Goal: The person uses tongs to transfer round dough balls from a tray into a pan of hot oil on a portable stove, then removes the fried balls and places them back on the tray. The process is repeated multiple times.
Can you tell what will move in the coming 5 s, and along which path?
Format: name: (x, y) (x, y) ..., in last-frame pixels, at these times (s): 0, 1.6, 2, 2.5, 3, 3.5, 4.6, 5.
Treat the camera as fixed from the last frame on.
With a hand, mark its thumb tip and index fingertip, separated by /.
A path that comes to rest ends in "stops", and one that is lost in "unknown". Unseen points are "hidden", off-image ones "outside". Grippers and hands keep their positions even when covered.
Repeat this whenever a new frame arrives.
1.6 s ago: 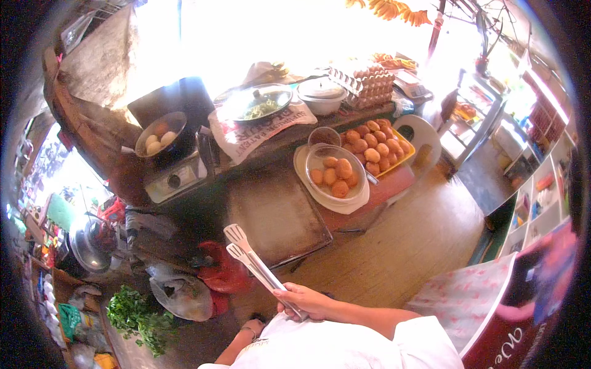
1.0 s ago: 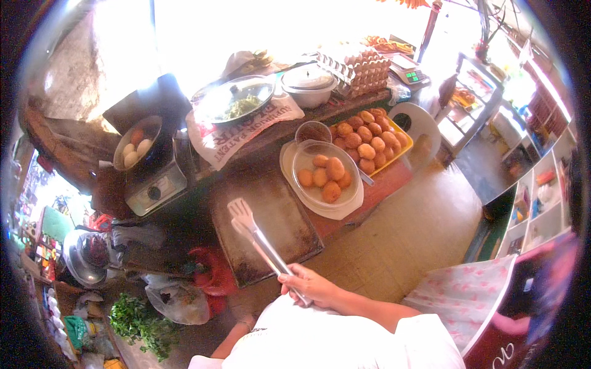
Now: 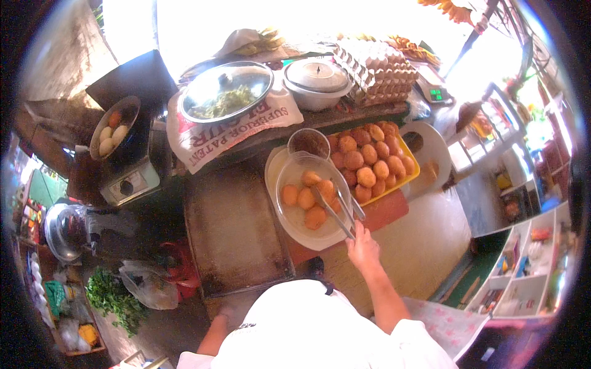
metal tongs: (336, 210) (339, 209) (339, 207) (341, 208) (345, 206) (397, 164) (414, 160) (391, 160)
golden fried dough ball: (325, 190) (325, 190) (325, 190) (325, 190) (320, 194) (378, 144) hidden hidden
right hand: (348, 241)/(359, 221) (358, 233)/(365, 212) (356, 234)/(362, 214) (361, 229)/(364, 209) (370, 220)/(366, 202) (414, 185)/(413, 168) (420, 180)/(423, 174) (407, 183)/(408, 165)

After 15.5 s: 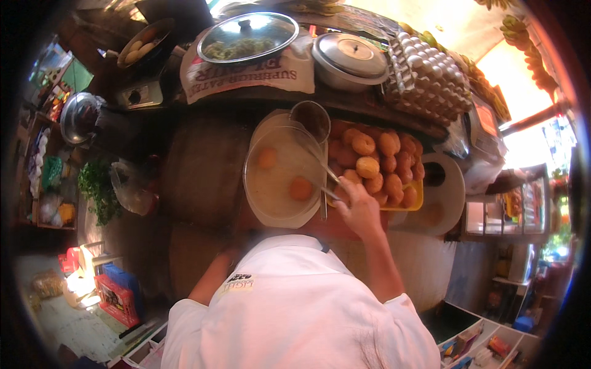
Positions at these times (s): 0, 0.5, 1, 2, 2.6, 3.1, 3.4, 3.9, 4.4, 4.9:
metal tongs: (321, 173) (368, 159) (378, 164) (384, 163) (367, 160) (292, 176) (301, 168) (302, 174) (426, 203) (424, 211)
golden fried dough ball: (267, 158) (267, 158) (267, 158) (267, 158) (267, 158) (267, 158) (267, 158) (283, 154) (433, 179) (430, 193)
right hand: (338, 203)/(344, 178) (377, 194)/(391, 172) (385, 192)/(397, 179) (389, 193)/(397, 184) (372, 195)/(385, 176) (309, 203)/(312, 182) (318, 195)/(320, 177) (318, 201)/(325, 188) (421, 232)/(433, 224) (423, 234)/(432, 226)

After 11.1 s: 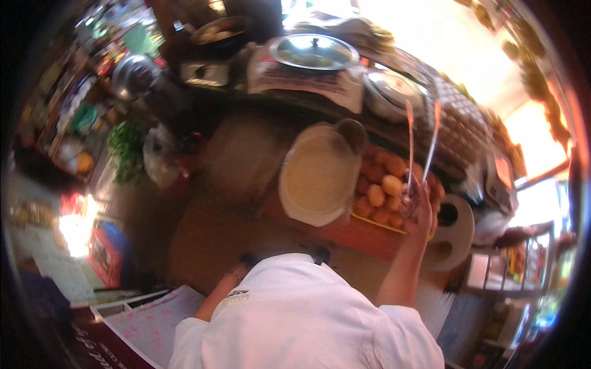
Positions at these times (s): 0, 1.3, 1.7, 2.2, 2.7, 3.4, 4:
metal tongs: (421, 152) (239, 95) (222, 48) (204, 30) (230, 33) (223, 24) (213, 38)
left hand: (254, 267)/(250, 267) (194, 235)/(192, 238) (181, 194)/(181, 198) (162, 194)/(160, 195) (169, 192)/(169, 193) (177, 194)/(177, 194) (172, 197)/(174, 199)
right hand: (425, 180)/(409, 171) (242, 122)/(251, 115) (235, 72)/(239, 54) (214, 25)/(216, 23) (236, 37)/(241, 34) (239, 26)/(235, 19) (229, 41)/(226, 33)

